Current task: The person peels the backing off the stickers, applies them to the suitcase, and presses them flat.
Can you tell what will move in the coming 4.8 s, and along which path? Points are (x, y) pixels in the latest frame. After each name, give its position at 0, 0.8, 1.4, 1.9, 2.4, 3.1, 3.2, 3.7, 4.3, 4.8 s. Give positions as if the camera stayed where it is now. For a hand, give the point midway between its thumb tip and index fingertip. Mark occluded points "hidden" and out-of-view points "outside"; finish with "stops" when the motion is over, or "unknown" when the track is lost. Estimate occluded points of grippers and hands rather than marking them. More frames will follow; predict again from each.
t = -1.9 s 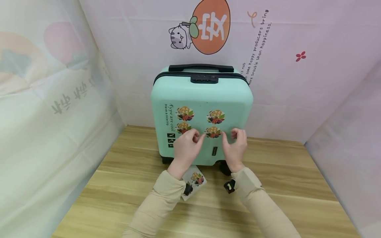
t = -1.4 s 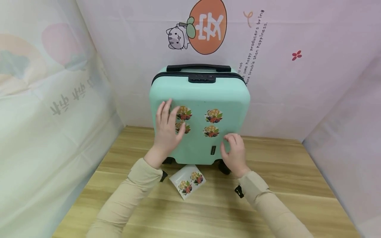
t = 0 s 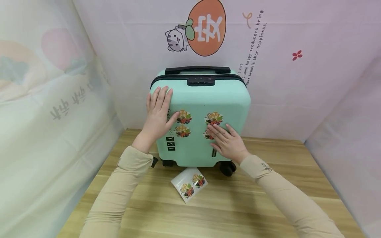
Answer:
right hand: (212, 138) (210, 140) (207, 149) (217, 141) (210, 148) (218, 151) (217, 150) (221, 146) (209, 145) (212, 146)

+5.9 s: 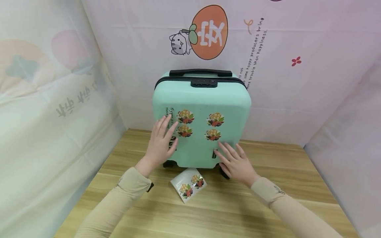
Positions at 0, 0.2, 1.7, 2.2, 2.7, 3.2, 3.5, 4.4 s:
white sticker backing sheet: (189, 184) (189, 184) (188, 185) (188, 186) (188, 187) (188, 188) (193, 186) (198, 180)
colorful fruit sticker: (186, 191) (186, 191) (186, 193) (186, 194) (186, 195) (186, 195) (188, 191) (190, 183)
left hand: (181, 130) (182, 143) (186, 187) (186, 188) (185, 185) (185, 183) (188, 180) (193, 170)
right hand: (221, 158) (218, 163) (197, 190) (197, 191) (197, 192) (197, 190) (205, 177) (214, 170)

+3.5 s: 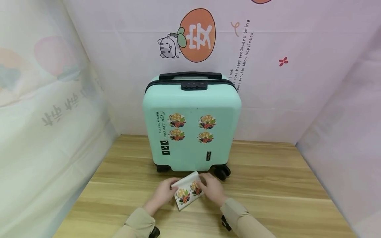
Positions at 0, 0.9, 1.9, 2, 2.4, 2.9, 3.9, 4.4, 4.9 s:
white sticker backing sheet: (188, 190) (192, 184) (197, 172) (197, 171) (197, 175) (198, 177) (201, 173) (199, 173) (199, 177)
colorful fruit sticker: (183, 196) (184, 187) (189, 174) (189, 174) (188, 174) (189, 176) (192, 171) (194, 170) (195, 172)
left hand: (183, 184) (187, 174) (189, 166) (189, 166) (188, 166) (188, 165) (192, 162) (193, 160) (197, 162)
right hand: (200, 180) (208, 172) (215, 158) (215, 158) (213, 161) (212, 162) (215, 158) (205, 162) (200, 165)

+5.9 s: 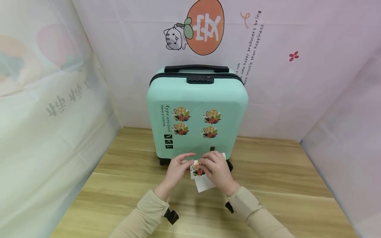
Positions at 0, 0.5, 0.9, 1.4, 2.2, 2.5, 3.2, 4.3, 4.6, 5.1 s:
white sticker backing sheet: (205, 173) (204, 175) (205, 174) (200, 181) (199, 182) (198, 183) (190, 182) stops
colorful fruit sticker: (198, 169) (197, 171) (195, 172) (193, 175) (199, 168) (200, 166) (197, 171) (190, 176) (190, 172) (186, 154)
left hand: (198, 157) (197, 159) (196, 160) (194, 164) (188, 174) (188, 177) (189, 164) (189, 172) (188, 169) (184, 153)
right hand: (202, 165) (201, 167) (201, 169) (200, 173) (207, 165) (208, 162) (205, 167) (200, 167) (206, 159) (196, 151)

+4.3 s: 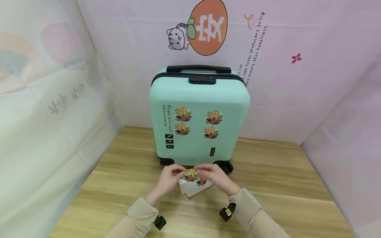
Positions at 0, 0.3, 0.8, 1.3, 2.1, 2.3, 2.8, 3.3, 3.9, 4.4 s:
colorful fruit sticker: (190, 176) (191, 172) (186, 154) (185, 150) (183, 145) stops
left hand: (189, 172) (188, 169) (185, 153) (184, 148) (183, 144) stops
right hand: (200, 168) (207, 159) (196, 152) (192, 148) (190, 145) stops

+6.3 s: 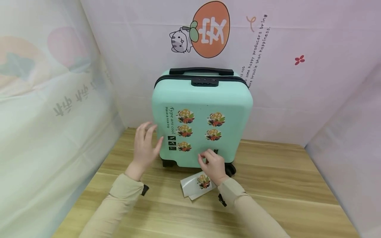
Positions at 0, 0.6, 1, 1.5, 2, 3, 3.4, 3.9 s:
left hand: (162, 131) (177, 109) (181, 108) unknown
right hand: (203, 157) (199, 158) (190, 160) (184, 159) (185, 152) (191, 152) (190, 160) (193, 160)

